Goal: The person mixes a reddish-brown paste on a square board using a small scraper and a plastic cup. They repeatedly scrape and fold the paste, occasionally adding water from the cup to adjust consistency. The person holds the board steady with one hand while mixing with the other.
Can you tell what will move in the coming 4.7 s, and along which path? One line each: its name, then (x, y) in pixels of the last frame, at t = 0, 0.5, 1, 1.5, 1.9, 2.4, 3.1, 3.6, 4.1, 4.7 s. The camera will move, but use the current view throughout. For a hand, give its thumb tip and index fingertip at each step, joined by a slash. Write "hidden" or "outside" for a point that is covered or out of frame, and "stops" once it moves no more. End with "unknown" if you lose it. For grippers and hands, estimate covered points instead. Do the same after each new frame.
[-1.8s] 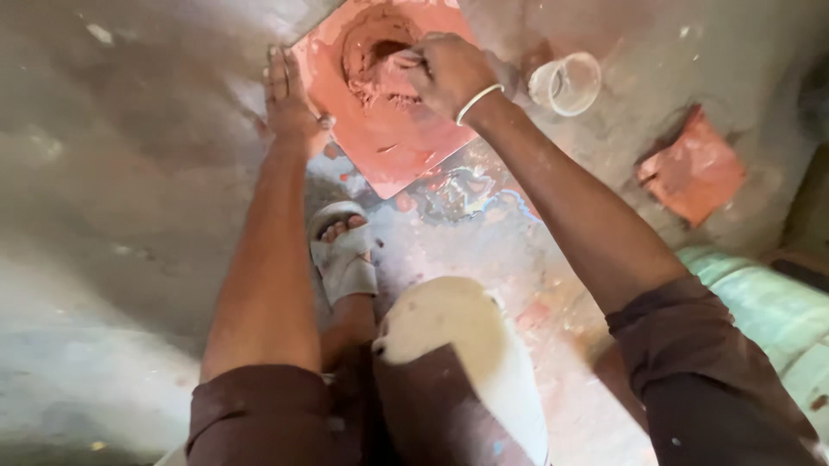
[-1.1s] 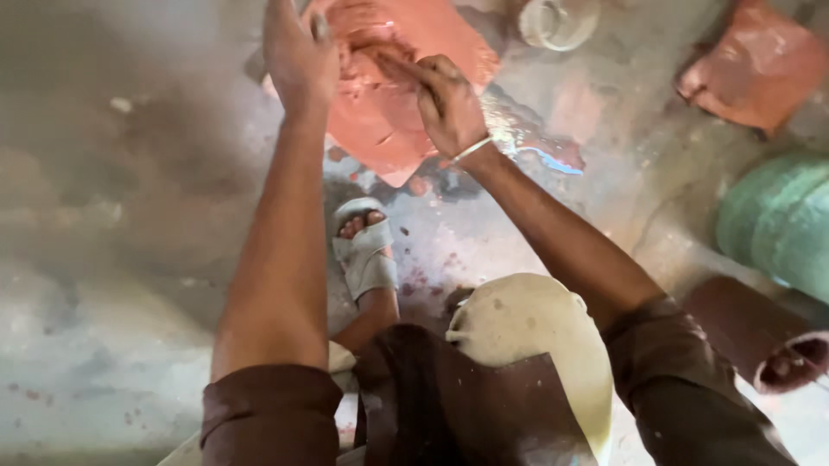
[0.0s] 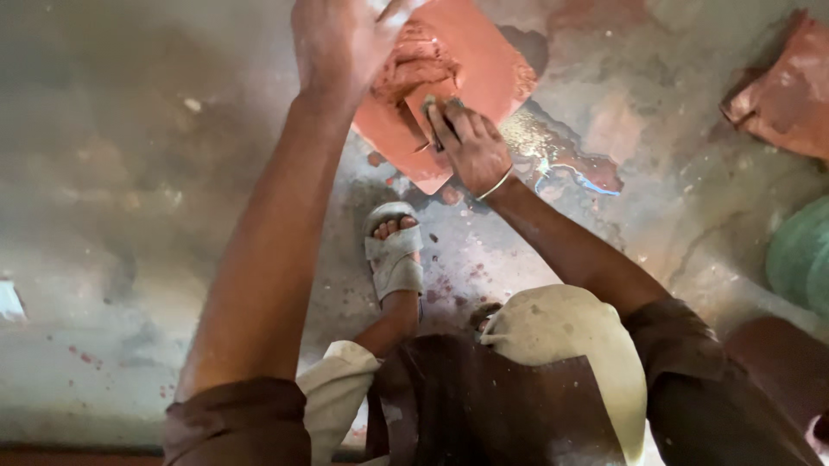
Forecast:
clear plastic cup: hidden (365, 101) (388, 102) (394, 100) (379, 89) (355, 89) (394, 90) (397, 85) (392, 70) (281, 78)
small scraper with blue grip: (433, 106) (455, 125) (475, 141) (450, 120) (444, 107) (407, 80) (460, 46) (470, 96) (433, 54) (414, 68)
lump of reddish-brown paste: (414, 62) (407, 61) (419, 72) (417, 64) (421, 63) (404, 59) (422, 68) (432, 71) (416, 64) (398, 69)
right hand: (448, 143)/(437, 105) (461, 134)/(458, 124) (495, 138)/(493, 137) (462, 115)/(463, 109) (452, 94)/(453, 88) (415, 105)/(400, 90) (468, 49)/(464, 44) (477, 80)/(481, 96) (445, 74)/(430, 55) (431, 74)/(433, 62)

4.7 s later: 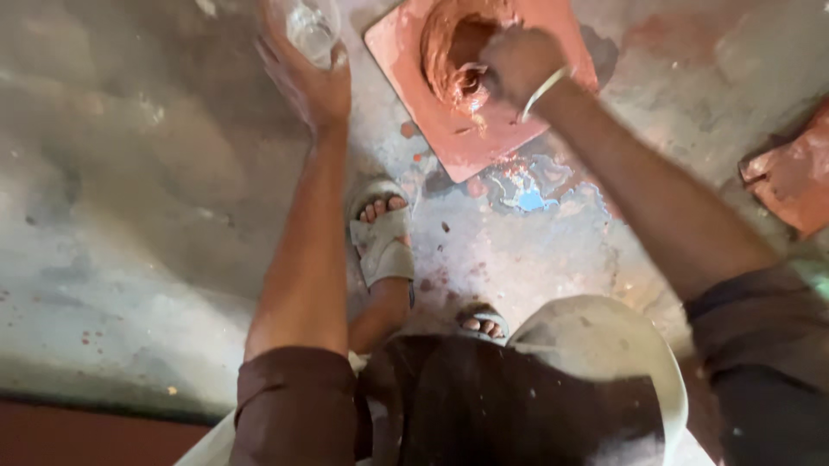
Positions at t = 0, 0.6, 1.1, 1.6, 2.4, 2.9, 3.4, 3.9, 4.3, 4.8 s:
clear plastic cup: (310, 28) (305, 63) stops
small scraper with blue grip: (474, 58) (465, 38) (472, 27) (464, 38) (451, 58) (500, 28) (465, 141) (441, 43) (465, 52) (491, 40)
lump of reddish-brown paste: (457, 54) (448, 64) (453, 70) (441, 71) (421, 72) (466, 57) (448, 71) (417, 72) (432, 73) (453, 61)
left hand: (340, 48)/(266, 12) (400, 111)/(385, 52) (396, 127)/(368, 57) (378, 117)/(377, 65) (395, 122)/(357, 68) (396, 118)/(357, 68) (374, 114)/(352, 77) (378, 112)/(356, 75) (387, 119)/(356, 73) (372, 118)/(357, 68)
right hand: (491, 69)/(495, 58) (478, 39)/(478, 28) (481, 20)/(489, 10) unknown

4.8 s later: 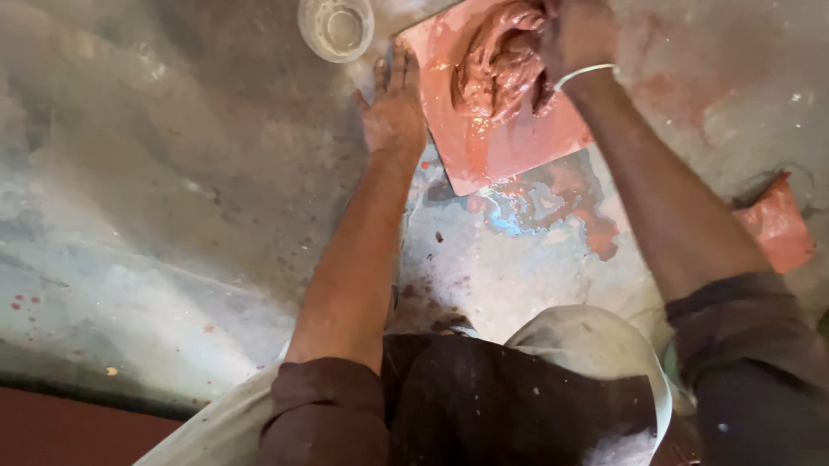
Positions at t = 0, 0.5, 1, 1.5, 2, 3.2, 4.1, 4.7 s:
small scraper with blue grip: (543, 54) (494, 42) (463, 152) (504, 57) (557, 91) (531, 36) (459, 123) (480, 39)
lump of reddish-brown paste: (500, 65) (488, 78) (514, 76) (477, 77) (509, 72) (495, 76) (528, 75) (486, 68)
left hand: (408, 101)/(406, 45) (412, 105)/(412, 48) (425, 108)/(406, 53) (415, 107)/(402, 53) (417, 103)/(404, 53) (419, 98)/(406, 46) (414, 96)/(411, 50) (418, 104)/(404, 49)
right hand: (552, 17)/(553, 10) (503, 68)/(492, 58) (482, 172)/(466, 175) (519, 87)/(510, 79) (580, 95)/(593, 87) (536, 64)/(526, 48) (482, 136)/(464, 134) (502, 51)/(491, 46)

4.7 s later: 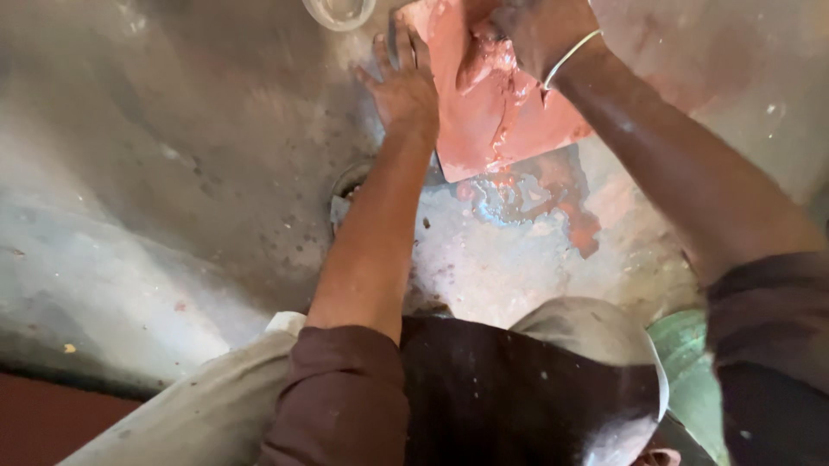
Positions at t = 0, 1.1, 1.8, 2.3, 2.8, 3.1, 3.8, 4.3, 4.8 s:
small scraper with blue grip: (492, 28) (509, 66) (556, 45) (461, 109) (504, 33) (551, 97) (503, 72) (511, 75) (476, 54)
lump of reddish-brown paste: (495, 58) (509, 42) (511, 51) (535, 61) (501, 59) (505, 64) (506, 40) (502, 50) (484, 84)
left hand: (421, 90)/(412, 32) (425, 85)/(416, 33) (423, 84)/(415, 35) (412, 75)/(416, 32) (417, 85)/(409, 27) stops
right hand: (513, 43)/(502, 37) (530, 97)/(515, 58) (575, 29)/(579, 26) (484, 122)/(472, 118) (539, 42)/(535, 36) (552, 108)/(565, 104) (515, 98)/(511, 69) (532, 63)/(539, 59) (498, 84)/(480, 71)

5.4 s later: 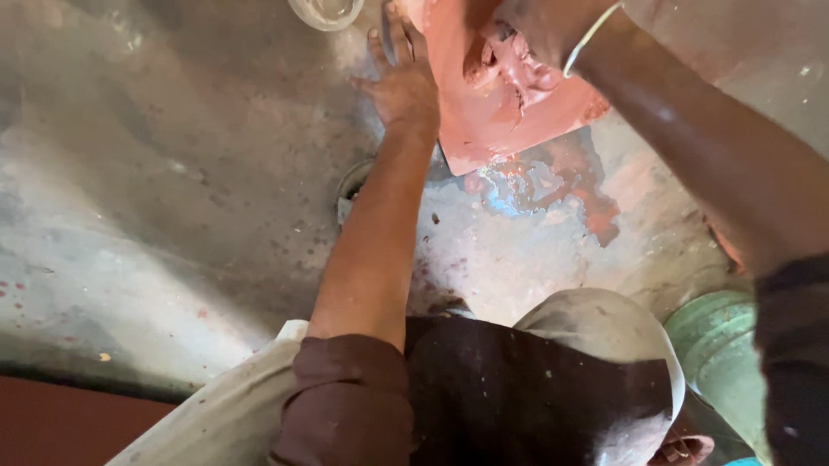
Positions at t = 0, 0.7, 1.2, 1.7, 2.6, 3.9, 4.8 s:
small scraper with blue grip: (500, 28) (547, 76) (520, 23) (534, 44) (521, 33) (523, 60) (487, 53)
lump of reddish-brown paste: (510, 62) (510, 46) (494, 54) (507, 48) (510, 52) (502, 37) (495, 66)
right hand: (508, 53)/(518, 48) (552, 70)/(549, 55) (526, 58)/(513, 36) (552, 1)/outside (541, 36)/(531, 14) (539, 76)/(537, 67) (511, 72)/(508, 60)

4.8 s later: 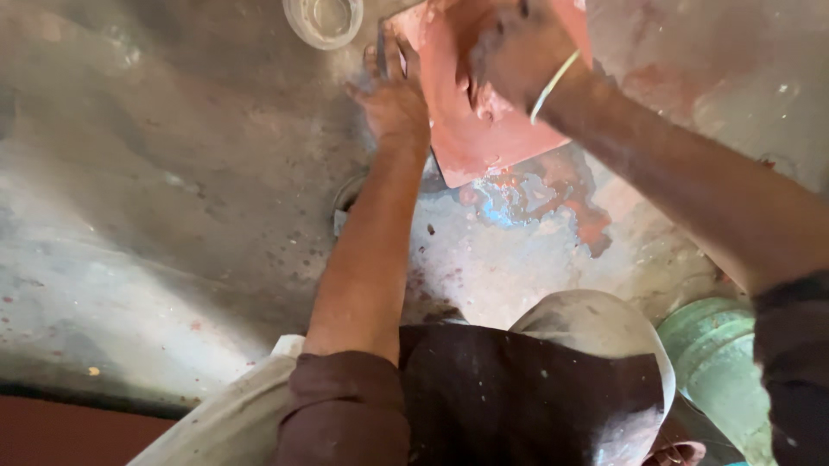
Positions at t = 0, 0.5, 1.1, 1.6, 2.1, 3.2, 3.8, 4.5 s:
small scraper with blue grip: (471, 62) (498, 119) (495, 99) (544, 40) (468, 112) (532, 55) (501, 77) (452, 131)
lump of reddish-brown paste: (479, 75) (496, 63) (489, 57) (501, 50) (512, 64) (499, 52) (485, 50) (511, 73)
left hand: (408, 86)/(398, 28) (407, 89)/(398, 29) (407, 91)/(398, 35) (413, 92)/(403, 34) (407, 88)/(402, 25) (424, 92)/(401, 27) (419, 104)/(398, 26) (414, 95)/(399, 37)
right hand: (495, 81)/(492, 69) (514, 125)/(518, 117) (510, 105)/(500, 85) (561, 16)/(569, 23) (476, 139)/(473, 137) (538, 65)/(536, 50) (514, 90)/(518, 80) (468, 142)/(459, 139)

